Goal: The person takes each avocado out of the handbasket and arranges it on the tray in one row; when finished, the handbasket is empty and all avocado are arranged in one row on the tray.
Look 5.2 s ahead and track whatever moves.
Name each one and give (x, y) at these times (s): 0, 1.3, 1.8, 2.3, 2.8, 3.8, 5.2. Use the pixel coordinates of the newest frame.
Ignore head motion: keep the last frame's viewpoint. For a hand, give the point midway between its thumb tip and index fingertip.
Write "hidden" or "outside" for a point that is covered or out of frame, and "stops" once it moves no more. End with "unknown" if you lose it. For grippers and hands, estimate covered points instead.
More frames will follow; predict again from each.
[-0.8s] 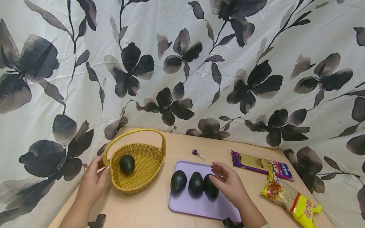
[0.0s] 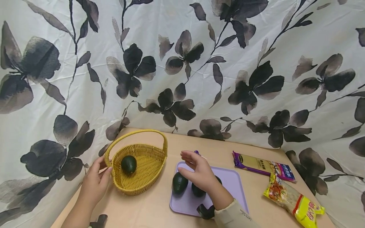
right hand: (178, 161) (147, 155) (133, 156) (124, 158) (124, 159) (122, 165) (130, 160)

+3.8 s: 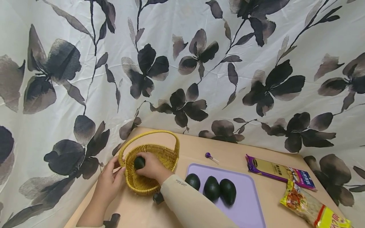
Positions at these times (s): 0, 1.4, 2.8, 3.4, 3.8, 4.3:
dark green avocado: (140, 164) (147, 161) (183, 164) (208, 174) (220, 175) (234, 178)
right hand: (134, 164) (142, 161) (179, 163) (205, 173) (218, 175) (232, 178)

